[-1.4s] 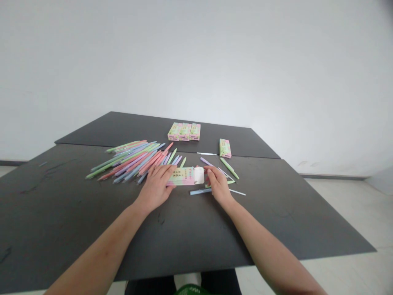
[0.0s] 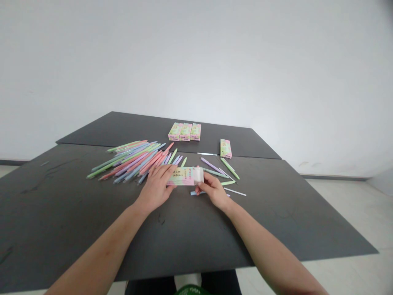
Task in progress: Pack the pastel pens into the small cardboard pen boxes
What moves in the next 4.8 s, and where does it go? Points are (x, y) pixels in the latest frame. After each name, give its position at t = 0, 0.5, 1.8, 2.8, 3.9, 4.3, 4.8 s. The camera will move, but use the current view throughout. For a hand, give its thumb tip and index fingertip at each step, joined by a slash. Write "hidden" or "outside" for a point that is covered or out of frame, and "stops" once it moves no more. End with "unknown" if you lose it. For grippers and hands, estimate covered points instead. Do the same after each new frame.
right hand: (197, 184)/(196, 182) (196, 183)/(196, 182) (198, 182)/(196, 173) (200, 184)/(197, 175) (200, 183)/(199, 172) (204, 173)/(196, 170) (200, 176)/(194, 169)

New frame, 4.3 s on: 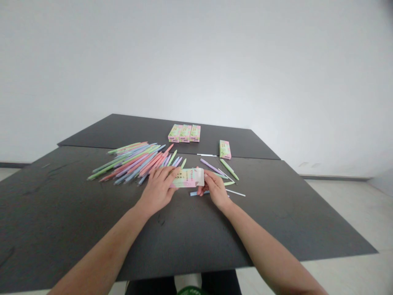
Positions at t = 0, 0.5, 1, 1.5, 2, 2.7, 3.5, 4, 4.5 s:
right hand: (204, 174)/(196, 171) (199, 177)/(194, 170) (198, 178)/(193, 175) (198, 178)/(193, 175) (198, 179)/(193, 180) (198, 183)/(195, 169) (197, 184)/(194, 168) (197, 187)/(194, 167) (196, 191)/(195, 167)

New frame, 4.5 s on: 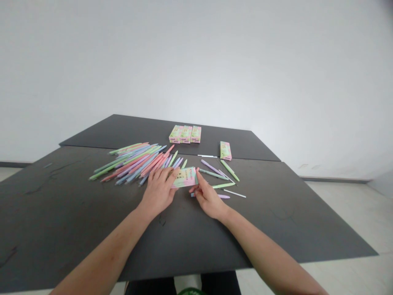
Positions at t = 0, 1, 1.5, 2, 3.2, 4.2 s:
right hand: (197, 193)/(196, 168) (193, 200)/(196, 170) (192, 201)/(194, 171) (192, 199)/(195, 170) (191, 198)/(193, 170) (195, 184)/(197, 170)

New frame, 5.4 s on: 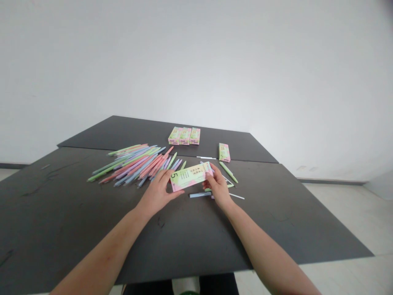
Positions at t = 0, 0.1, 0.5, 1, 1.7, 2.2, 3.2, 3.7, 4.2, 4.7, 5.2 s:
pastel cardboard pen box: (191, 176) (191, 176) (193, 174) (195, 175) (195, 158) (190, 158) (193, 161) (195, 162) (195, 163) (190, 160) (193, 162)
thin white pen refill: (206, 157) (206, 157) (206, 157) (206, 157) (206, 157) (204, 158) (204, 169) (203, 164) stops
left hand: (182, 190)/(177, 172) (182, 190)/(177, 173) (185, 188)/(178, 173) (194, 195)/(186, 175) (197, 171)/(188, 159) (191, 172)/(182, 158) (194, 174)/(185, 161) stops
right hand: (206, 173)/(208, 164) (205, 174)/(207, 164) (202, 175)/(205, 171) (199, 175)/(198, 177) (216, 160)/(210, 154) (208, 160)/(205, 155) (210, 168)/(209, 169) (227, 172)/(223, 166) (225, 174)/(220, 167) (204, 163)/(199, 157) (207, 171)/(202, 165)

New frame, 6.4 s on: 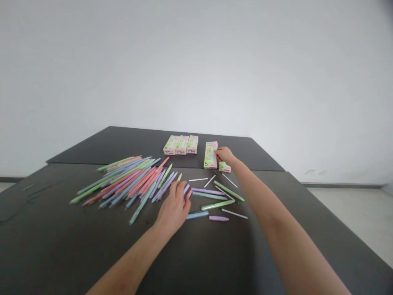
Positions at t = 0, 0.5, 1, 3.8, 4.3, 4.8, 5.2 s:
pastel cardboard pen box: (193, 143) (193, 143) (193, 143) hidden hidden (193, 146) (189, 177)
left hand: (186, 196)/(188, 183) (184, 199)/(189, 191) (185, 199)/(191, 195) (182, 205)/(190, 196) (183, 204)/(190, 196) (176, 189)/(179, 185) (184, 191)/(176, 174)
right hand: (213, 152)/(214, 154) (210, 152)/(213, 151) (203, 158)/(208, 153) unknown

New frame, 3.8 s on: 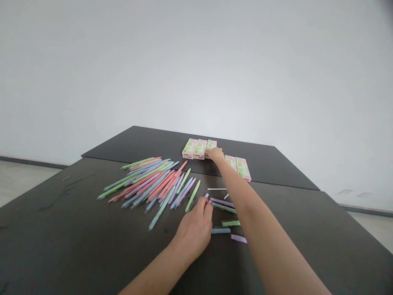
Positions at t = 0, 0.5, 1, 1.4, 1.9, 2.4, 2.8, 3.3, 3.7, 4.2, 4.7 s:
pastel cardboard pen box: hidden hidden (218, 152) (218, 185) (211, 190) (212, 203) (216, 212) (214, 214) (210, 212) (212, 208) (207, 203)
left hand: (204, 217)/(212, 208) (205, 216)/(212, 208) (199, 199)/(202, 194) (210, 204)/(200, 183) (214, 213)/(202, 188) (208, 224)/(206, 192) (205, 229)/(207, 200) (202, 227)/(208, 199) (201, 218)/(206, 199) (204, 218)/(207, 193) (197, 210)/(199, 190)

